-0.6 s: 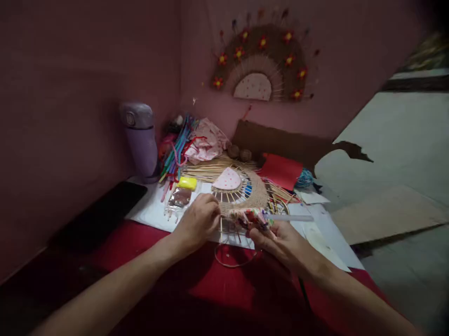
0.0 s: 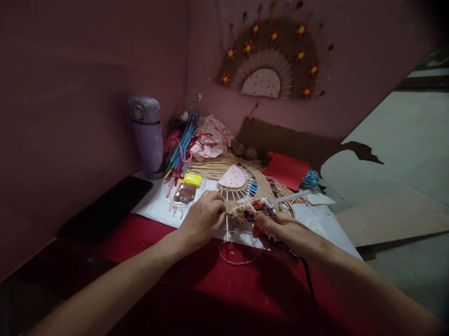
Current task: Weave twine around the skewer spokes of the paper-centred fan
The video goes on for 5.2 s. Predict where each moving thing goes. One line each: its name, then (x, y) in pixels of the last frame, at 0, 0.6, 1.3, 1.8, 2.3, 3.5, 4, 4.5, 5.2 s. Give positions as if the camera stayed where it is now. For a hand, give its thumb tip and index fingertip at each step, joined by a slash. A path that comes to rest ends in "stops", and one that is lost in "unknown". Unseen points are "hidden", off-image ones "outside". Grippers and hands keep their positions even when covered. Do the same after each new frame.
floral-patterned hot glue gun: (260, 214) (257, 213) (257, 214) (257, 214) (260, 215) (354, 250) (347, 250) stops
right hand: (254, 212)/(256, 238) (250, 213)/(254, 239) (252, 214)/(258, 241) (252, 214)/(260, 242) (255, 211)/(256, 240) (361, 260)/(350, 242) (417, 298)/(393, 261) (311, 260)/(301, 247) (241, 214)/(237, 213)

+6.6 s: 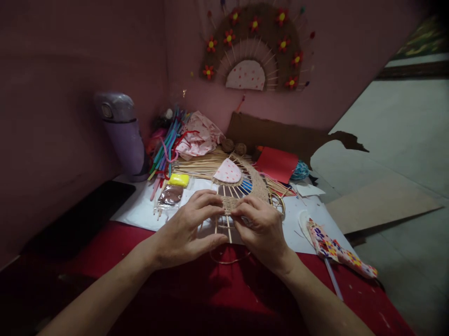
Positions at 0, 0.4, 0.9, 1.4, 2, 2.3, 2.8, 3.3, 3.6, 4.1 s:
left hand: (226, 238)/(235, 216) (227, 239)/(237, 210) (222, 219)/(231, 215) (221, 219)/(232, 214) (221, 220)/(233, 214) (221, 219)/(231, 216) (221, 219)/(230, 216) (221, 219)/(232, 215) stops

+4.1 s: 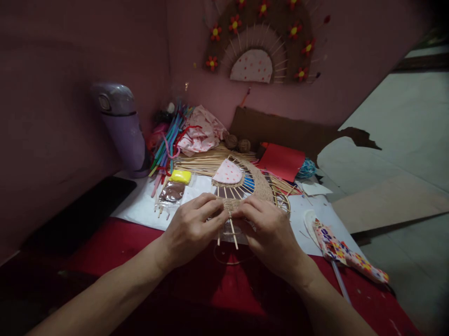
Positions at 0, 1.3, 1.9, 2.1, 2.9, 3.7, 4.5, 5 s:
paper-centred skewer fan with woven twine: (241, 188) (241, 187) (241, 188) (241, 188) (240, 188) (239, 187) (228, 187) (230, 185)
loose length of jute twine: (230, 264) (231, 264) (231, 264) (231, 264) (231, 264) (233, 265) (241, 267) (241, 267)
left hand: (226, 220)/(234, 215) (226, 220)/(232, 215) (225, 220)/(230, 216) (225, 220)/(231, 216) (225, 220)/(235, 216) (223, 218)/(231, 214) (174, 204)/(182, 203) (212, 229)/(218, 229)
right hand: (238, 218)/(235, 220) (242, 219)/(235, 218) (235, 217)/(239, 225) (237, 217)/(238, 223) (236, 219)/(235, 222) (243, 216)/(234, 214) (254, 204)/(251, 207) (266, 193)/(263, 197)

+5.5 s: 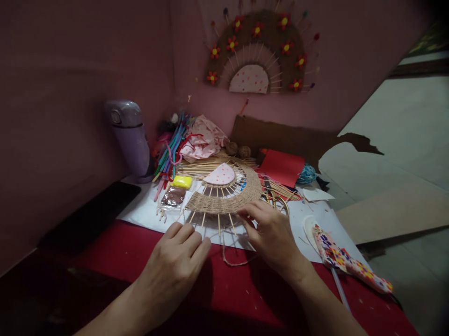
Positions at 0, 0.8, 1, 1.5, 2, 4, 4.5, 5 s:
paper-centred skewer fan with woven twine: (227, 191) (227, 191) (229, 189) (230, 188) (228, 189) (230, 188) (230, 188) (235, 188)
loose length of jute twine: (236, 264) (229, 254) (228, 252) (227, 251) (226, 252) (227, 245) (226, 247) (236, 249)
left hand: (206, 249)/(211, 248) (220, 229)/(215, 239) (233, 213)/(229, 216) (230, 220)/(231, 212) (222, 213)/(225, 211) (228, 207)/(225, 209) (229, 206)/(226, 209) (256, 218)/(255, 218)
right hand: (242, 215)/(238, 218) (246, 212)/(240, 210) (251, 207)/(246, 208) (242, 215)/(237, 208) (236, 210)/(234, 209) unknown

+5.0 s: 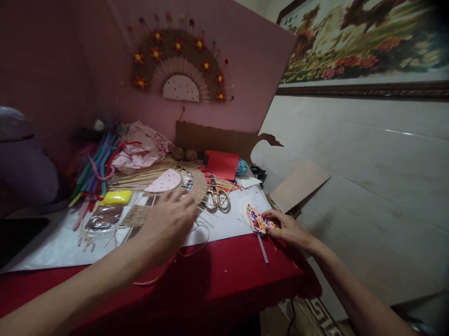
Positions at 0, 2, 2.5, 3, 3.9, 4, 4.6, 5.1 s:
floral-patterned hot glue gun: (262, 223) hidden (203, 202) (206, 208) (198, 215) stops
loose length of jute twine: (178, 252) (170, 260) (172, 256) stops
left hand: (194, 217)/(196, 218) (165, 217)/(165, 221) (171, 219)/(168, 221) (170, 216)/(168, 220) stops

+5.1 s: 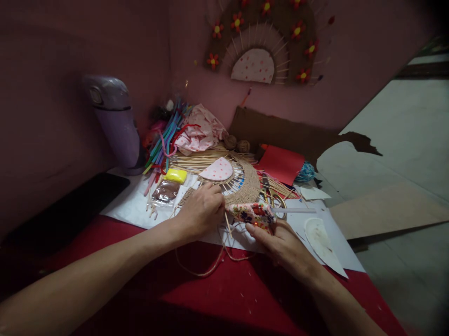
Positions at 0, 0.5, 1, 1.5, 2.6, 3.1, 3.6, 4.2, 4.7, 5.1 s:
floral-patterned hot glue gun: (256, 216) (256, 216) (258, 215) (260, 214) (280, 205) (335, 244) (318, 236) (323, 243) stops
right hand: (249, 225)/(259, 243) (249, 226)/(258, 248) (251, 225)/(251, 244) (253, 225)/(250, 240) (269, 213)/(263, 229) (335, 250)/(327, 235) (325, 246)/(323, 231) (232, 212)/(229, 206) (232, 211)/(230, 213) (232, 216)/(230, 220)

